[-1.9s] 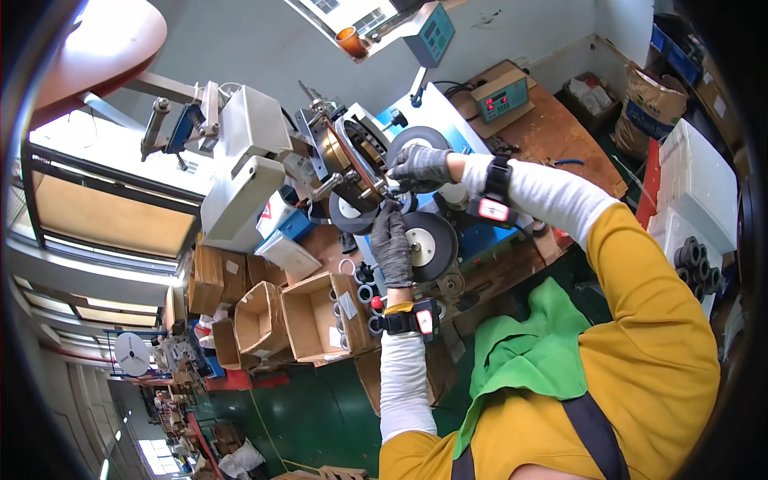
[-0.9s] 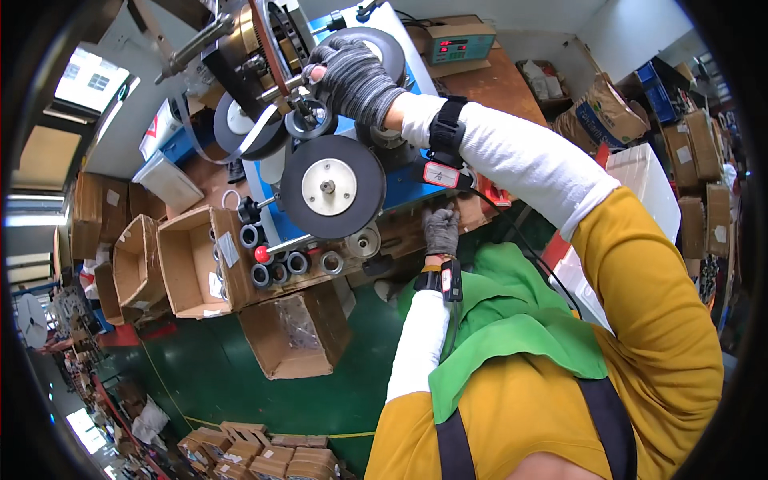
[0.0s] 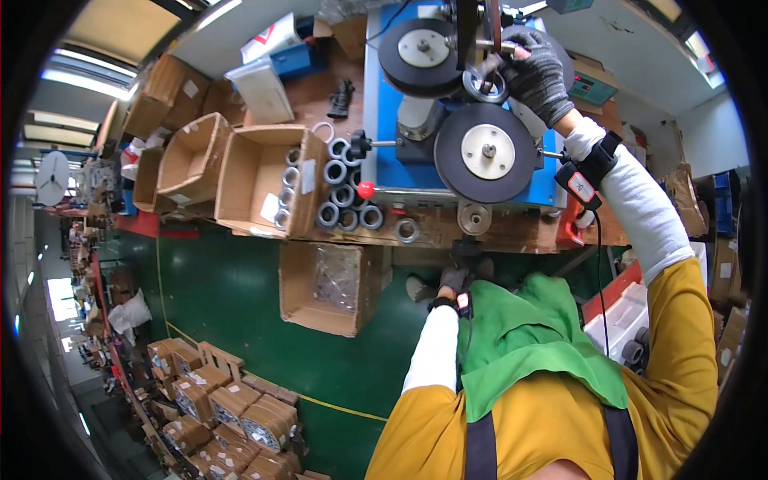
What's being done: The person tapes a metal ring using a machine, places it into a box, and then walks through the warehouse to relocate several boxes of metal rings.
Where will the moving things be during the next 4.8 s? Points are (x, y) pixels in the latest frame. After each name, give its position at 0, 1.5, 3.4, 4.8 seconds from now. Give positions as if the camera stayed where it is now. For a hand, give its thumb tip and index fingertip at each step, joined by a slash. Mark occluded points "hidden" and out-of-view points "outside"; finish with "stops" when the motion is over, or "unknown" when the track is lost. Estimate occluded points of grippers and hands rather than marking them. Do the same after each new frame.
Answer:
left hand: (447, 274)/(448, 277) (352, 311)/(350, 311) (370, 302)/(373, 300) (411, 246)/(413, 230)
right hand: (469, 58)/(473, 45) (479, 75)/(477, 58) (493, 59)/(494, 56) (498, 302)/(494, 302)

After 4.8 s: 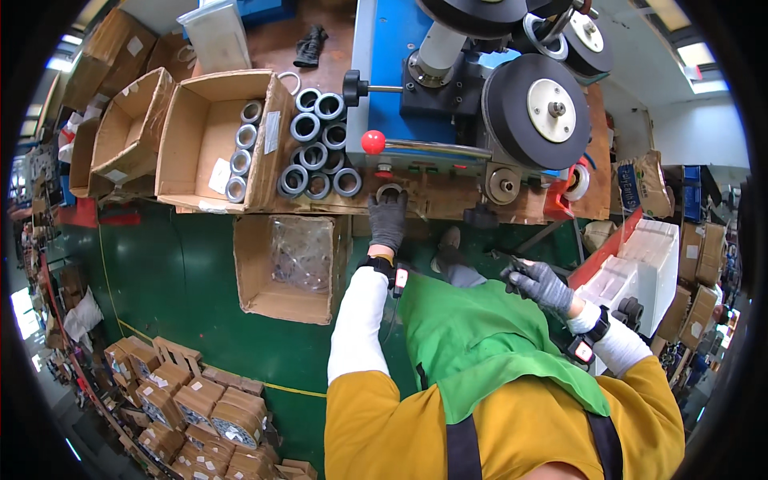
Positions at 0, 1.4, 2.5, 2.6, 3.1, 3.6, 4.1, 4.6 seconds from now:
tape-wrapped metal ring: (390, 196) (257, 364) (294, 389) (294, 372) (289, 331) (286, 334) (306, 310) (384, 256)
small dark snips: (516, 269) (249, 278) hidden hidden (313, 312) (349, 258) hidden hidden
left hand: (399, 210)/(401, 192) (255, 364)/(243, 329) (289, 386)/(294, 380) (292, 371)/(296, 364) (287, 330)/(292, 326) (302, 334)/(291, 329) (292, 306)/(293, 301) (379, 261)/(372, 247)
right hand: (511, 275)/(504, 275) (241, 306)/(246, 314) (252, 302)/(252, 298) (277, 256)/(273, 253) (306, 309)/(317, 321) (347, 257)/(353, 268) (450, 209)/(454, 196) (550, 198)/(558, 199)

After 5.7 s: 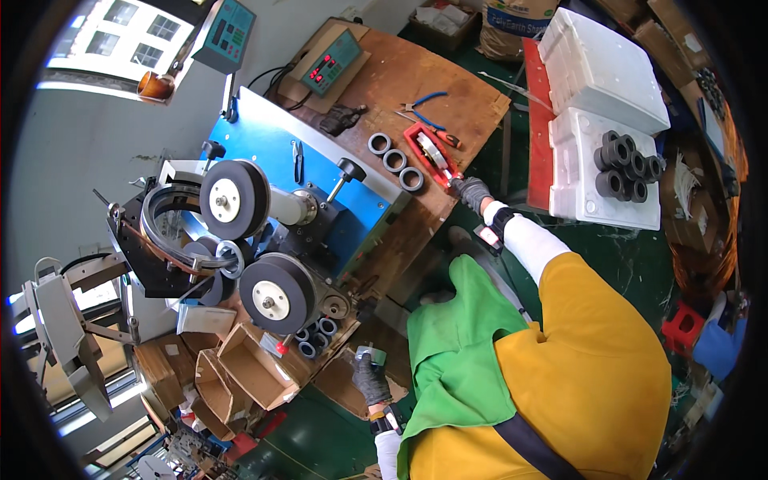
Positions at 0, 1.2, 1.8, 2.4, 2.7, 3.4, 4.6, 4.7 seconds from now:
tape-wrapped metal ring: (371, 356) (365, 346) (378, 316) (386, 286) (383, 296) (396, 328) (398, 334) (395, 337)
left hand: (378, 361)/(370, 355) (372, 355)/(367, 342) (384, 337)/(376, 323) (405, 327)/(399, 318) (403, 305)/(379, 294) (407, 333)/(396, 328) (404, 345)/(390, 336) (402, 347)/(388, 338)
right hand: (450, 178)/(461, 195) (386, 338)/(385, 320) (374, 326)/(365, 306) (396, 278)/(394, 261) (399, 302)/(396, 297) (448, 177)/(457, 170) (458, 214)/(458, 214) (456, 228)/(458, 226)

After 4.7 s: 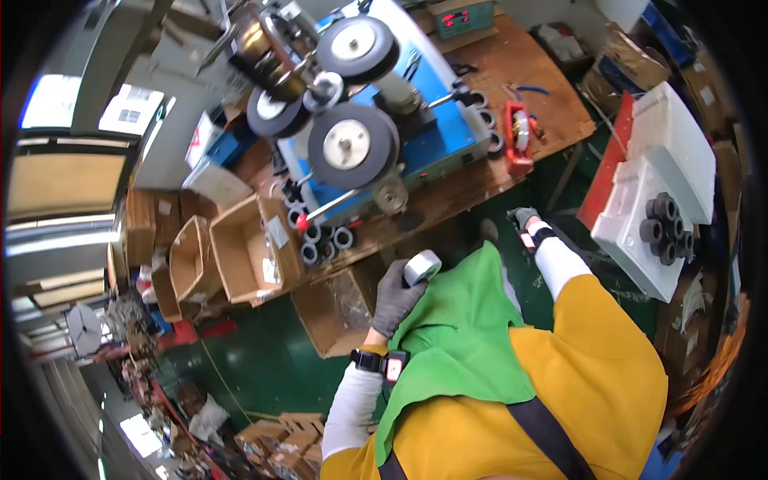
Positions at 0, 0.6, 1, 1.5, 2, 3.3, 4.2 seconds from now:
tape-wrapped metal ring: (421, 268) (404, 283) (412, 249) (447, 206) (436, 226) (407, 307) (372, 431)
left hand: (423, 281)/(413, 266) (407, 298)/(399, 279) (421, 267)/(408, 242) (455, 224)/(444, 204) (427, 227)/(434, 224) (407, 309)/(412, 300) (365, 439)/(371, 427)
right hand: (504, 208)/(505, 208) (410, 289)/(421, 262) (490, 205)/(492, 197) (519, 171)/(523, 171) (484, 117)/(484, 112) (427, 50)/(419, 50) (325, 348)/(320, 347)

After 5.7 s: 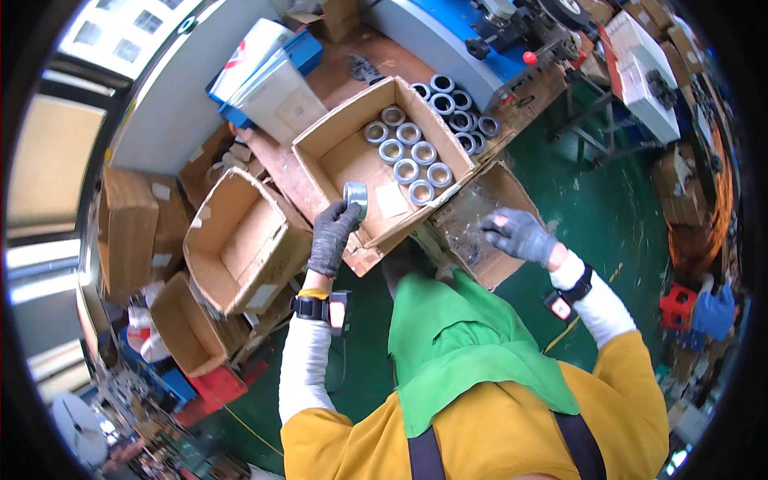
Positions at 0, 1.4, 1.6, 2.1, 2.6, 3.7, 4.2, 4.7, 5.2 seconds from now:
tape-wrapped metal ring: (355, 199) (346, 179) (331, 160) (339, 161) (349, 162) (334, 166) hidden hidden hidden
white paper slip: (391, 199) (391, 199) (391, 199) (391, 199) (391, 199) (371, 168) (350, 176) (352, 173) hidden
left hand: (356, 208)/(357, 207) (341, 186)/(346, 190) (330, 167)/(337, 170) (336, 165)/(342, 168) (348, 164)/(351, 168) (343, 172)/(342, 171) (339, 190)/(337, 185) (348, 187)/(344, 170) (371, 153)/(380, 144)
right hand: (487, 235)/(484, 226) (373, 191)/(377, 186) (372, 186)/(375, 180) (381, 208)/(383, 201) (395, 175)/(399, 173) (372, 157)/(379, 151) (347, 166)/(355, 166) (357, 152)/(369, 149) (422, 179)/(429, 171)

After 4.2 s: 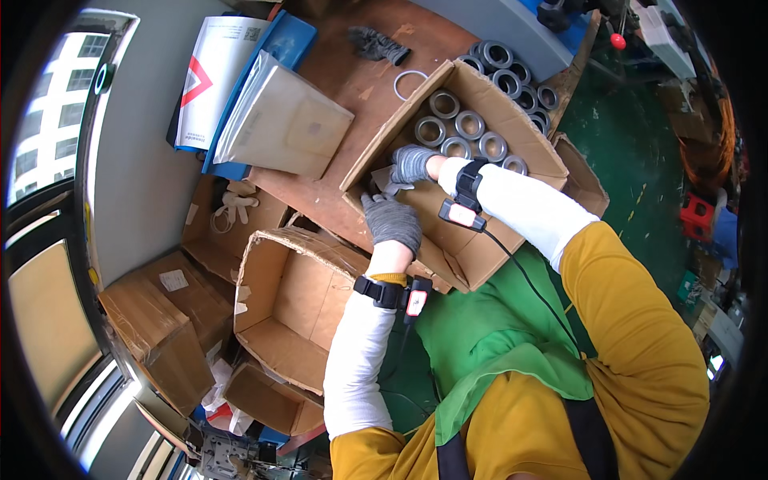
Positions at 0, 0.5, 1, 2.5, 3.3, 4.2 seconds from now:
bunch of taped metal rings: hidden hidden hidden (555, 256) (483, 446) (430, 447)
bunch of taped metal rings: hidden hidden hidden hidden (577, 336) (521, 430)
left hand: (402, 218)/(394, 209) (401, 201)/(385, 179) (427, 162)/(433, 147) (461, 140)/(461, 138) (590, 341)/(582, 341) (520, 432)/(517, 429)
right hand: (396, 180)/(402, 175) (406, 162)/(415, 151) (486, 175)/(489, 160) (558, 262)/(556, 235) (484, 450)/(486, 443) (428, 450)/(421, 449)

